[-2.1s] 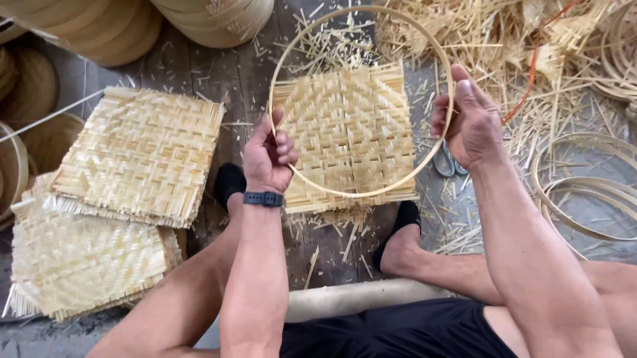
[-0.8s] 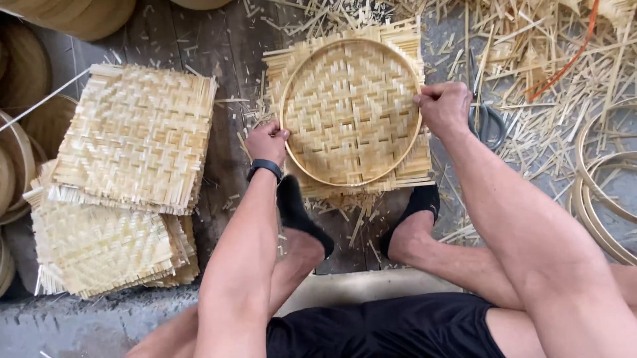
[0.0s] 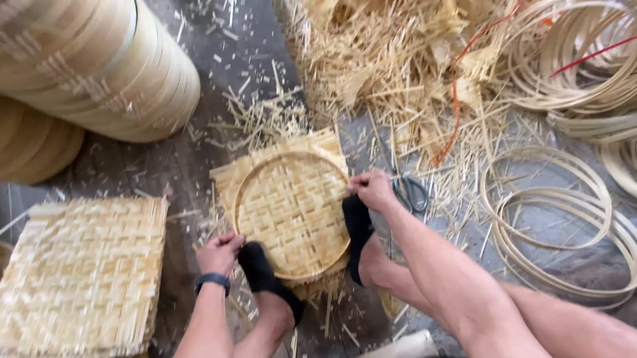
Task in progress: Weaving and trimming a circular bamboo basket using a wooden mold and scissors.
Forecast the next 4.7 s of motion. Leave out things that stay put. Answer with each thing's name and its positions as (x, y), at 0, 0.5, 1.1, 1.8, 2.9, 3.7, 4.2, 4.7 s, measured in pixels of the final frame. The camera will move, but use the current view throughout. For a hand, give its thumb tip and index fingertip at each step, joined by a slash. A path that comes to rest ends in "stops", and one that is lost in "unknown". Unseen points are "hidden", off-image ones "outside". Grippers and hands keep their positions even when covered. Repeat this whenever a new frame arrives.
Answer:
thin bamboo hoop: (294, 215) (306, 205) (298, 195) (304, 204) (302, 202) (286, 212) (292, 182) (309, 193)
woven bamboo mat: (291, 214) (304, 202) (299, 195) (304, 205) (301, 203) (286, 212) (291, 183) (302, 185)
left hand: (240, 236)/(235, 233) (283, 149)/(283, 145) (281, 144)/(281, 148) (283, 146)/(283, 157) (250, 168)/(250, 182) (223, 214)/(229, 223) unknown
right hand: (351, 187)/(354, 182) (296, 269)/(285, 237) (295, 143)/(291, 134) (334, 143)/(337, 159) (296, 249)/(284, 240) (342, 174)/(350, 162) (372, 145)/(344, 157) (376, 168)/(361, 180)

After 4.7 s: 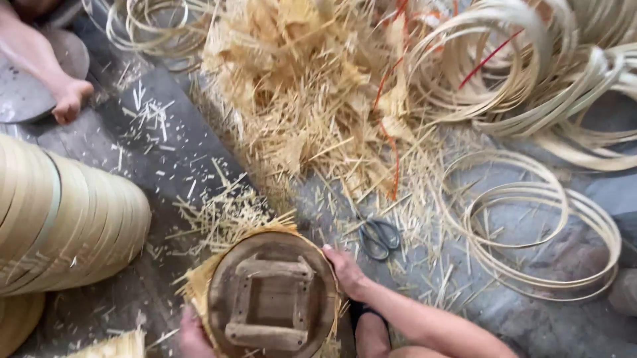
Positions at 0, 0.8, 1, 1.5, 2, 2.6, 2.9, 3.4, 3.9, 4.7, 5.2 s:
thin bamboo hoop: (272, 296) (260, 307) (261, 310) (266, 314) (270, 317) (262, 320) (269, 320) (266, 317) (265, 318) (259, 317) (257, 313)
woven bamboo mat: (264, 290) (259, 303) (261, 306) (267, 311) (270, 317) hidden hidden hidden hidden hidden hidden
round wooden mold: (272, 296) (266, 308) (267, 311) (272, 314) (275, 317) (267, 321) (273, 321) (269, 318) (269, 320) (263, 319) (261, 315)
large metal scissors: (372, 229) (355, 254) (321, 255) (317, 257) (305, 258) (306, 260) (304, 257) (293, 256) (288, 256) (306, 254) (307, 250)
right hand: (327, 245)/(319, 260) (357, 278)/(367, 265) (328, 266)/(334, 243) (327, 262)/(339, 247) (317, 264)/(326, 243) (328, 263)/(328, 248) (323, 259)/(330, 244) (312, 265)/(320, 241) (307, 260)/(313, 241) (323, 255)/(333, 247) (323, 252)/(330, 242)

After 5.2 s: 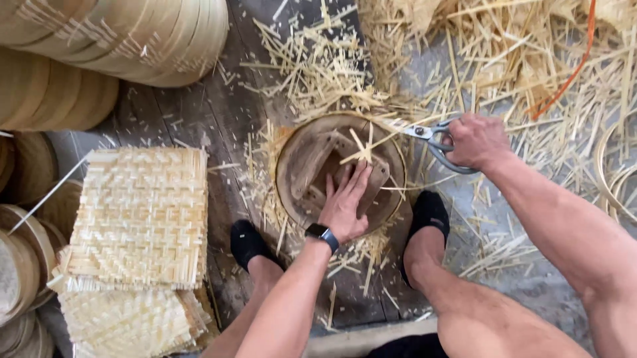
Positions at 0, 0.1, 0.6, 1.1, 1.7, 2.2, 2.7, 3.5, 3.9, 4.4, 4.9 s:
thin bamboo hoop: (341, 176) (343, 181) (338, 182) (345, 183) (346, 179) (344, 179) (348, 182) (350, 185) (354, 183) (354, 185) (350, 188)
round wooden mold: (341, 176) (343, 181) (338, 182) (344, 183) (345, 179) (343, 179) (348, 183) (352, 187) stops
large metal scissors: (426, 135) (416, 138) (408, 137) (408, 139) (402, 130) (410, 133) (405, 130) (468, 107) (483, 120) stops
left hand: (363, 221)/(368, 169) (365, 223)/(370, 170) (389, 183)/(339, 163) (387, 208)/(357, 167) (375, 222)/(363, 173) (354, 234)/(364, 185) (344, 230)/(369, 197) (353, 193)/(358, 188) (363, 109)/(346, 125) (377, 121)/(368, 124) (303, 146)/(297, 150)
right hand: (440, 144)/(454, 137) (423, 146)/(448, 132) (416, 153)/(439, 131) (420, 151)/(443, 132) (423, 138)/(439, 131) (422, 141)/(442, 131) (429, 142)/(442, 124) (474, 133)/(497, 122) (402, 142)/(413, 117) (414, 163)/(416, 169) (407, 194)/(417, 189)

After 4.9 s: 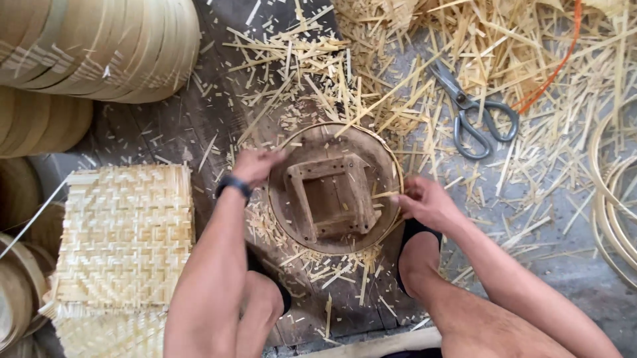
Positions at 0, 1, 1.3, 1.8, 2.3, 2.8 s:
thin bamboo hoop: (335, 189) (331, 171) (333, 171) (303, 164) (284, 145) (287, 168)
woven bamboo mat: hidden hidden hidden (298, 164) (283, 145) (287, 168)
round wooden mold: (335, 189) (332, 170) (334, 170) (310, 160) (419, 194) (371, 186)
left hand: (284, 148)/(279, 152) (297, 228)/(300, 233) (309, 232)/(313, 234) (276, 217)/(265, 217) (229, 194)/(228, 176) (194, 153)/(209, 176)
right hand: (394, 194)/(404, 187) (392, 199)/(394, 194) (392, 196)/(398, 195) (338, 188)/(328, 158) (482, 202)/(434, 170) (406, 197)/(373, 201)

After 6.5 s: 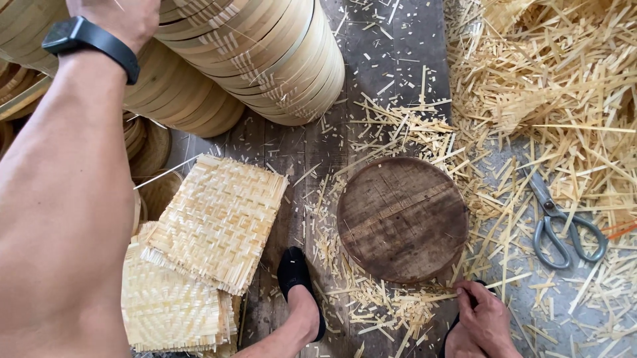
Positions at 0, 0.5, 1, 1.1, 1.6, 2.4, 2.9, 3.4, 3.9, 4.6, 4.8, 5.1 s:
woven bamboo mat: (217, 221) (217, 221) (217, 221) (217, 221) (216, 216) (213, 216) (171, 194) (329, 210) (399, 218) (401, 214) (439, 228) (407, 220)
woven bamboo mat: hidden hidden hidden hidden hidden hidden (215, 202) (240, 195) stops
right hand: (459, 293)/(458, 286) (460, 291)/(458, 284) (459, 291)/(458, 284) (461, 293)/(460, 287) (458, 291)/(457, 285) (443, 289)/(439, 281) (447, 285)/(441, 277) (489, 266)/(472, 258) (451, 233)/(462, 217) (403, 250)/(403, 221) (428, 268)/(425, 248) (408, 258)/(406, 225)

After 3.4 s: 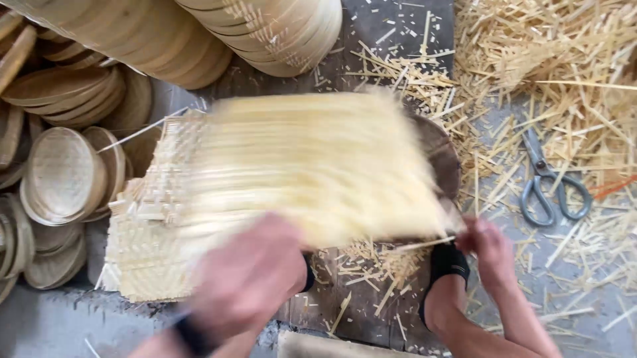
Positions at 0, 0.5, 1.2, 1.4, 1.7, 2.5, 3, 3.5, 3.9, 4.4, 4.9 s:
woven bamboo mat: (314, 169) (390, 180) (394, 176) (433, 190) (400, 182) (396, 181) (395, 179) (400, 181) stops
thin bamboo hoop: hidden hidden hidden hidden hidden outside outside outside (574, 133) (420, 163) (400, 165)
left hand: (311, 253)/(320, 237) (346, 200)/(316, 183) (340, 186)/(329, 192) (396, 239)/(392, 239) (349, 196)/(339, 202) (338, 187)/(322, 175) (337, 185)/(317, 172) (340, 181)/(304, 161) (412, 172)/(439, 178) (306, 155)/(329, 151) (305, 149)/(319, 161)
right hand: (479, 225)/(463, 219) (442, 194)/(455, 177) (393, 212)/(394, 182) (418, 230)/(417, 211) (399, 220)/(396, 187) outside outside outside outside (572, 111)/(527, 141) (510, 132)/(501, 150)

